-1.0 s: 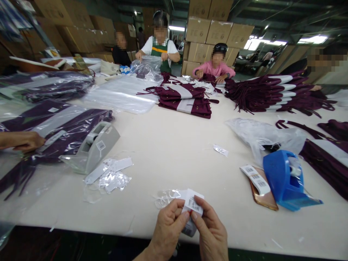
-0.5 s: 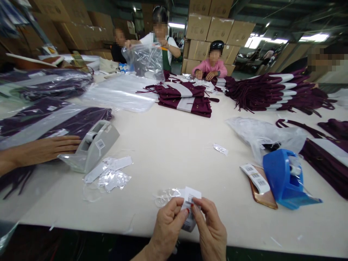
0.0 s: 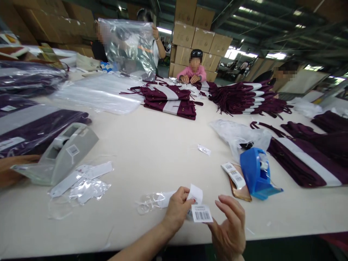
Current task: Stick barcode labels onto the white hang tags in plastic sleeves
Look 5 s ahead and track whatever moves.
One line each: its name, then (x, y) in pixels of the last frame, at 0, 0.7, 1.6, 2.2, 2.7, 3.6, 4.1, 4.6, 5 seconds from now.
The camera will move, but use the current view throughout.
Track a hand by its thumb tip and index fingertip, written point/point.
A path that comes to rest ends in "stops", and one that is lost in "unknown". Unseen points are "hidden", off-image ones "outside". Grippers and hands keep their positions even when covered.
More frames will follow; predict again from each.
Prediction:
barcode label backing strip: (195, 194) (187, 194) stops
barcode sticker: (202, 214) (176, 207) (169, 200) (167, 200) (168, 200) (167, 200) (167, 200) (153, 203) hidden
white hang tag in plastic sleeve: (162, 199) (162, 199) (164, 199) (163, 199) (164, 198) (166, 198) (162, 200) (152, 203) (148, 204)
left hand: (194, 201)/(193, 195) (174, 206)/(169, 213) (161, 205)/(162, 211) (160, 205)/(162, 211) (160, 207)/(167, 202) (159, 205)/(165, 201) (152, 209)/(151, 191) (151, 209)/(153, 192) (128, 212)/(130, 206)
right hand: (208, 214)/(216, 202) (191, 207)/(189, 201) (173, 195)/(173, 201) (171, 194)/(171, 201) (171, 196)/(170, 201) (168, 215)/(166, 200) (171, 209)/(175, 196) (163, 210)/(162, 197) (157, 201)/(155, 191)

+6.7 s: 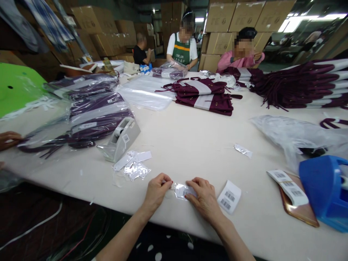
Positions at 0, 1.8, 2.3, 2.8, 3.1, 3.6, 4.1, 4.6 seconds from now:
white hang tag in plastic sleeve: (183, 191) (243, 151) stops
white hang tag in plastic sleeve: (142, 156) (142, 157) (144, 157) (165, 163) (192, 194) (199, 196) (206, 194) (196, 199)
left hand: (170, 181)/(170, 184) (137, 162)/(138, 157) (144, 151)/(140, 154) (164, 159)/(160, 160) (186, 187)/(182, 186) (195, 198)/(189, 206) (203, 201)/(199, 197) (192, 194)/(187, 200)

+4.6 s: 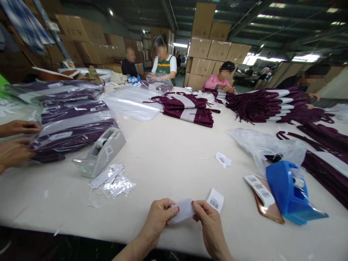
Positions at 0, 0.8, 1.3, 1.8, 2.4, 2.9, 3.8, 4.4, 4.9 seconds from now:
barcode label backing strip: (215, 201) (215, 201) (215, 198) (213, 200) (206, 250) (210, 240) (219, 208) (209, 204) (209, 204)
barcode sticker: hidden hidden hidden (210, 200) (202, 235) (207, 239) (241, 249) (211, 239) (192, 216)
left hand: (179, 206)/(175, 213) (163, 204)/(167, 193) (173, 213)/(178, 210) (167, 208)/(177, 211) (203, 252)/(199, 247) (210, 245)/(207, 253) (214, 213)/(218, 202) (208, 236)/(201, 238) (189, 219)/(188, 226)
right hand: (194, 202)/(192, 210) (193, 203)/(192, 213) (204, 204)/(204, 208) (213, 204)/(213, 187) (209, 220)/(202, 203) (208, 247)/(203, 231) (246, 260)/(256, 238) (213, 243)/(221, 232) (208, 229)/(202, 227)

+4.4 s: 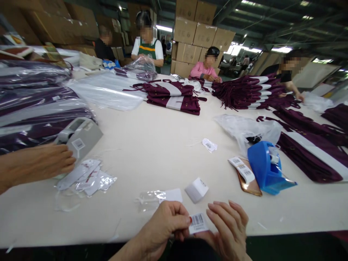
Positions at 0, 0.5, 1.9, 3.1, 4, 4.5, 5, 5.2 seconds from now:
white hang tag in plastic sleeve: (169, 197) (169, 197) (167, 197) (165, 196) (167, 198) (158, 201) (151, 202) (151, 201)
barcode sticker: (197, 222) (178, 203) (173, 198) hidden (171, 198) (155, 202) (151, 204) (151, 204)
left hand: (194, 220)/(187, 223) (175, 207)/(174, 213) (161, 206)/(163, 213) (163, 209)/(170, 200) (155, 204)/(157, 187) (155, 205)/(160, 189) (139, 205)/(139, 197) (141, 204)/(143, 198)
right hand: (200, 226)/(207, 214) (194, 213)/(189, 211) (176, 195)/(181, 199) (174, 208)/(169, 197) (176, 209)/(180, 192) (166, 210)/(169, 192) (166, 204)/(166, 192) (159, 202)/(158, 189)

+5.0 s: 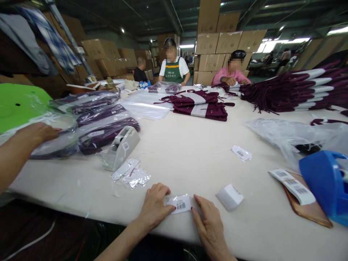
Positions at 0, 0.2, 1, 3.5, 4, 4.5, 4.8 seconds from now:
white hang tag in plastic sleeve: (180, 204) (180, 203) (174, 200) (247, 151) stops
barcode sticker: (181, 205) (180, 205) (173, 202) hidden hidden hidden hidden
left hand: (170, 204)/(170, 196) (171, 203)/(173, 198) (160, 181)/(155, 183) (134, 170)/(130, 167) (136, 164)/(132, 161) (138, 160)/(135, 159) (139, 157)/(135, 157)
right hand: (195, 208)/(195, 196) (188, 206)/(186, 192) (174, 206)/(170, 196) unknown

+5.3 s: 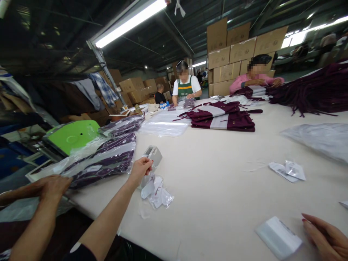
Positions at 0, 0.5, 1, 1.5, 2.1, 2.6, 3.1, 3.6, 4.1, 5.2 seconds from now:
white hang tag in plastic sleeve: (147, 189) (184, 190) (229, 235) outside (233, 258) (240, 252) (232, 255) (232, 244) (231, 245) (240, 248)
left hand: (155, 159)/(151, 164) (181, 166)/(185, 160) (178, 197)/(178, 195) outside outside (230, 245)/(234, 256) (222, 245)/outside (210, 238)/(203, 243) (200, 227)/(208, 225) (223, 248)/(223, 256)

